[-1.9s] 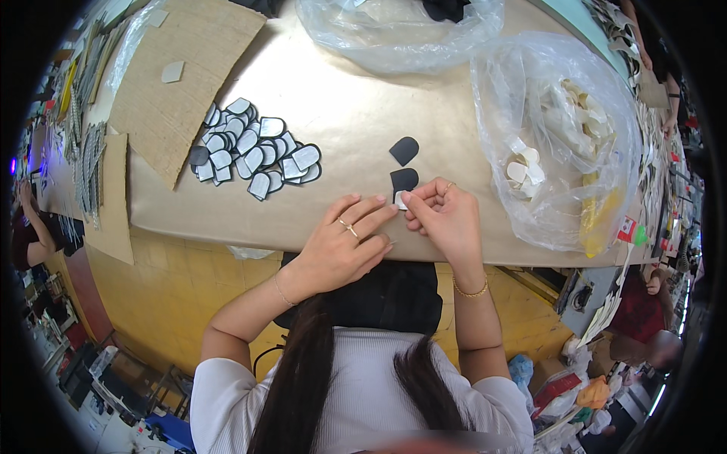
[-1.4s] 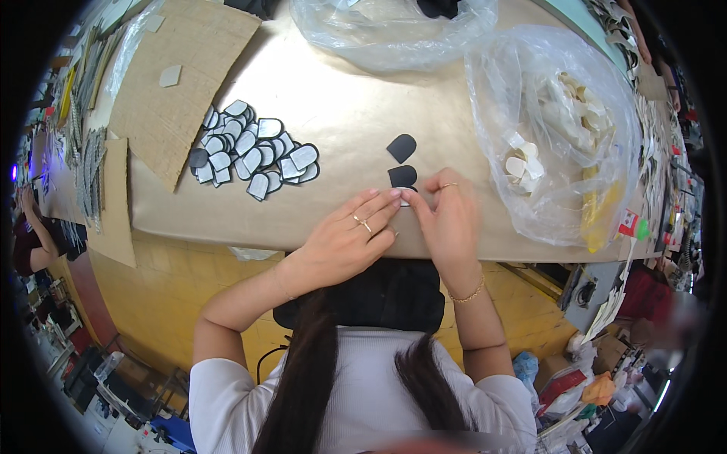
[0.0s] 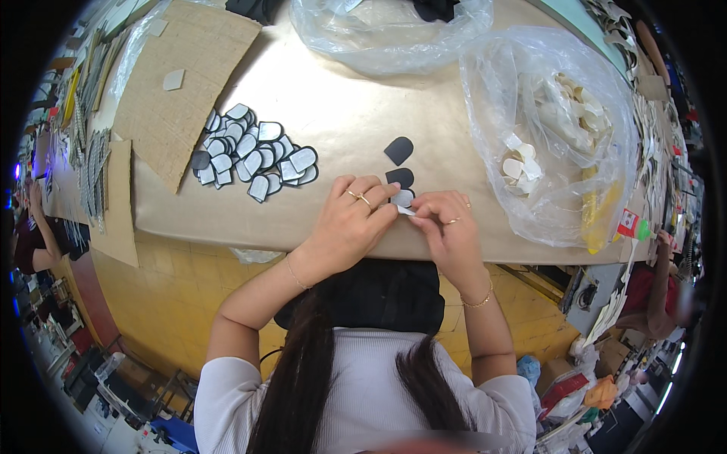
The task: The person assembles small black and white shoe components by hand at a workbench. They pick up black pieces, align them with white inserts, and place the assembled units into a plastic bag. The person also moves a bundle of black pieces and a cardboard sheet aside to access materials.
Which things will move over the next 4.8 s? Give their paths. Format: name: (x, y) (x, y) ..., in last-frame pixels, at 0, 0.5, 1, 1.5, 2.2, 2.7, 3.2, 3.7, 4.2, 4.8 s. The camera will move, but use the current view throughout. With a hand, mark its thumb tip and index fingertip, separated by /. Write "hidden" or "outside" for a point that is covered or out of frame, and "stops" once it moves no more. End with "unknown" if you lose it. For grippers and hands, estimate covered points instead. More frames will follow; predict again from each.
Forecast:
black rounded piece: (402, 199) (397, 213) (276, 165) stops
black rounded piece: (400, 178) (400, 178) (400, 178) (405, 193) (409, 191) (409, 191) (400, 209) (387, 210) stops
small white insert: (402, 199) (397, 213) (276, 164) stops
small white insert: (407, 211) (411, 195) (407, 194) (404, 192) (409, 191) (409, 191) (400, 209) (387, 210) stops
small white insert: hidden hidden hidden hidden hidden hidden (453, 140) (419, 161) (396, 164) (395, 163)
left hand: (388, 218)/(388, 209) (379, 225)/(384, 223) (276, 180)/(276, 174) (387, 230)/(389, 222) (398, 223)/(395, 209) (405, 207)/(406, 182) (401, 198)/(402, 165) (377, 201)/(384, 173) (373, 201)/(379, 180) (381, 204)/(386, 175)
right hand: (413, 217)/(422, 212) (416, 187)/(417, 188) (409, 182)/(415, 184) (408, 186)/(414, 183) (405, 231)/(406, 205) (428, 154)/(428, 150) (442, 139)/(451, 130) (422, 155)/(410, 145) (400, 156)/(404, 145) (399, 158)/(404, 144)

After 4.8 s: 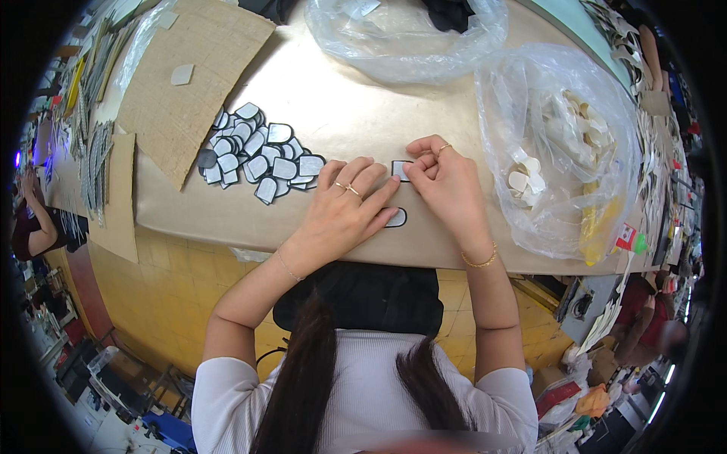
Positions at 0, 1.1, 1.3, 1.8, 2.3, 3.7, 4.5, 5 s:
clear plastic bag: (406, 36) (406, 36) (406, 36) (406, 36) (401, 35) outside hidden hidden
heap of loose black pieces: (449, 14) (449, 14) (449, 14) (449, 14) (423, 36) (433, 89) (440, 91) (440, 91)
left hand: (387, 210)/(393, 182) (402, 227)/(404, 204) (394, 232)/(395, 212) (282, 156)/(258, 133) (403, 18)/(403, 10) (426, 67)/(393, 25) (491, 98)/outside unknown
right hand: (407, 166)/(412, 152) (442, 168)/(446, 161) (429, 185)/(430, 175) outside (471, 14)/(469, 20) unknown

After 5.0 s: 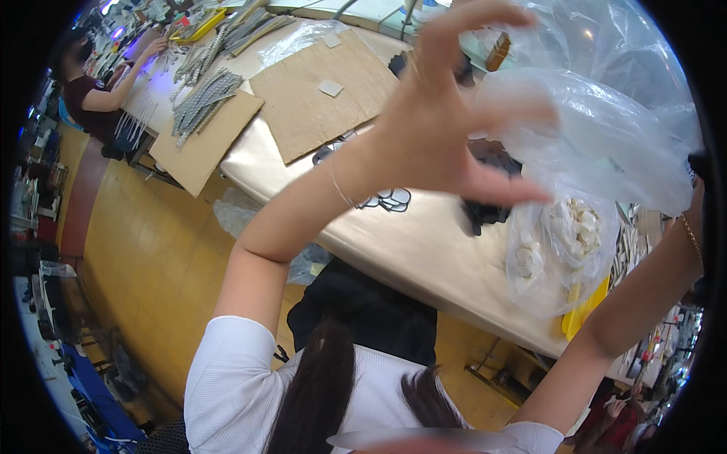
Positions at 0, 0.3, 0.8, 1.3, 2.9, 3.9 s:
clear plastic bag: (600, 103) (572, 83) (170, 125) (191, 211) (271, 181) (267, 187)
pile of black-and-white assembled pieces: (373, 187) (373, 187) (373, 187) (343, 170) (267, 172) (268, 176)
left hand: (543, 156)/(541, 99) (459, 79)/(491, 38) (105, 171)/(95, 129) (127, 243)/(118, 195) (205, 198)/(203, 160) (203, 204)/(196, 160)

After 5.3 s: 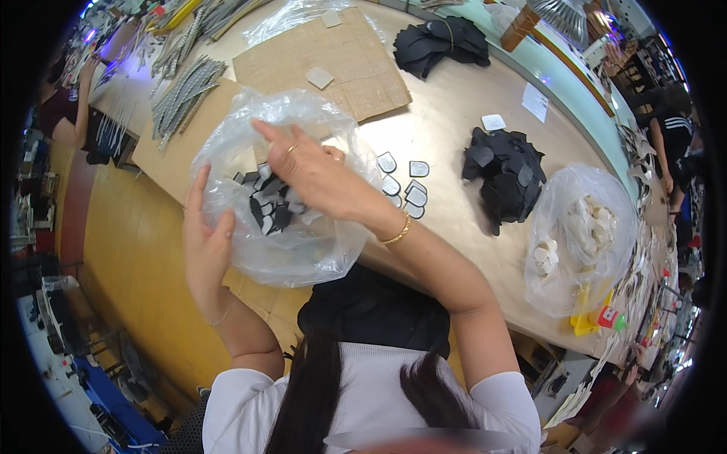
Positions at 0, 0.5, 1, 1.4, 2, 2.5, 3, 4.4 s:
clear plastic bag: (284, 187) (288, 188) (284, 200) (286, 201) (285, 193) (287, 192) (289, 195) (282, 262)
large cardboard sheet: (321, 73) (321, 73) (321, 73) (321, 73) (321, 73) (321, 73) (321, 73) (330, 56)
pile of black-and-white assembled pieces: (273, 199) (281, 186) (273, 193) (274, 194) (276, 193) (276, 191) (277, 191) (286, 257)
white square label: (493, 123) (493, 123) (493, 123) (493, 123) (493, 123) (489, 124) (332, 158) hidden
left hand: (226, 214)/(211, 164) (224, 211)/(209, 161) (218, 226)/(204, 175) (221, 225)/(204, 177) (229, 220)/(214, 170) (234, 214)/(212, 168) (233, 218)/(211, 168) (238, 258)/(254, 197)
right hand: (269, 149)/(267, 125) (381, 203)/(385, 168) (397, 168)/(408, 169) (389, 174)/(403, 166) (298, 133)/(317, 146) (488, 116)/(495, 104) (371, 110)/(377, 82) (431, 59)/(427, 60)

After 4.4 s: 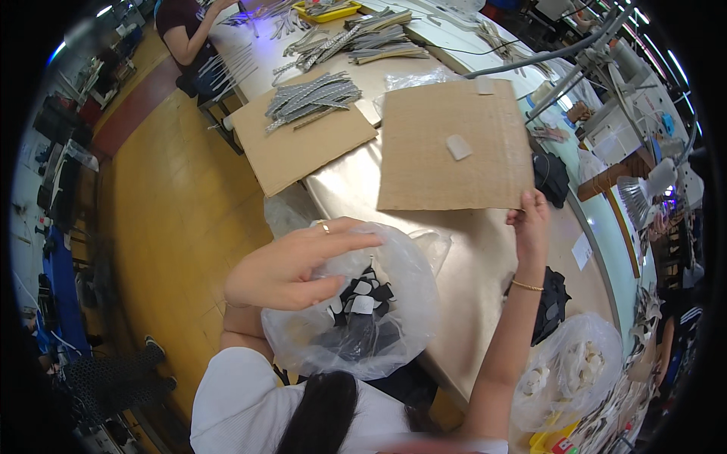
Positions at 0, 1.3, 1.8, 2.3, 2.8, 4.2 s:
clear plastic bag: (354, 301) (420, 175) stops
large cardboard sheet: (454, 145) (461, 104) stops
heap of loose black pieces: (548, 301) (548, 301) (540, 304) (542, 286) (554, 257) (547, 255)
pile of black-and-white assembled pieces: (361, 299) (421, 162) stops
black rounded piece: hidden hidden hidden (504, 255) (480, 293) (473, 329)
left hand: (332, 283)/(377, 244) (404, 148)/(445, 127) (510, 289)/(529, 271) (504, 255)/(503, 252) (484, 293)/(484, 291) (494, 324)/(502, 316)
right hand: (527, 190)/(522, 188) (565, 323)/(565, 310) (532, 344)/(545, 339) (507, 292)/(546, 280) (534, 292)/(559, 278) (508, 330)/(515, 321)

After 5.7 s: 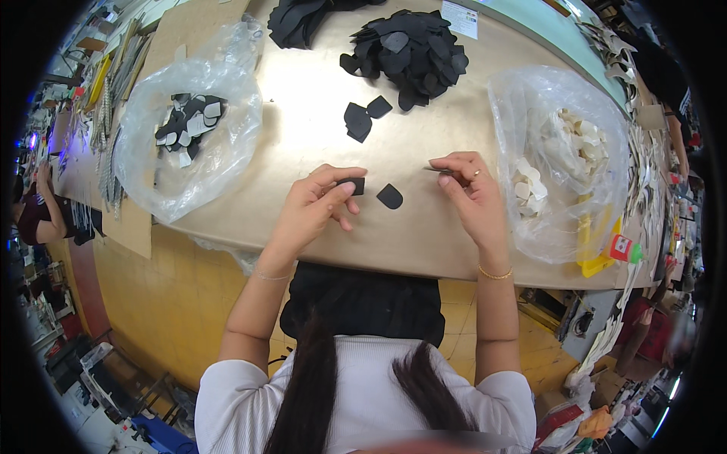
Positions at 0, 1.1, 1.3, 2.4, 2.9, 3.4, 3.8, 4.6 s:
black rounded piece: (438, 170) (405, 187) stops
black rounded piece: (378, 107) (378, 107) (378, 107) (415, 160) (409, 164) stops
small stack of black pieces: (358, 120) (358, 120) (358, 123) (356, 176) (357, 188) (367, 205) (359, 202) (356, 192)
black rounded piece: hidden hidden hidden hidden hidden (371, 197) (375, 173) (414, 147)
left hand: (358, 188)/(362, 172) (358, 143)/(350, 125) (365, 135)/(355, 112) (340, 195)/(333, 187) (353, 201)/(345, 193) (352, 187)/(355, 161) (354, 206)/(340, 156) (348, 191)/(346, 169)
right hand: (441, 176)/(440, 160) (408, 194)/(412, 184) (412, 189)/(420, 179) (413, 157)/(411, 151) (375, 200)/(368, 184) (377, 199)/(374, 191) (383, 178)/(384, 176) (431, 147)/(424, 138)

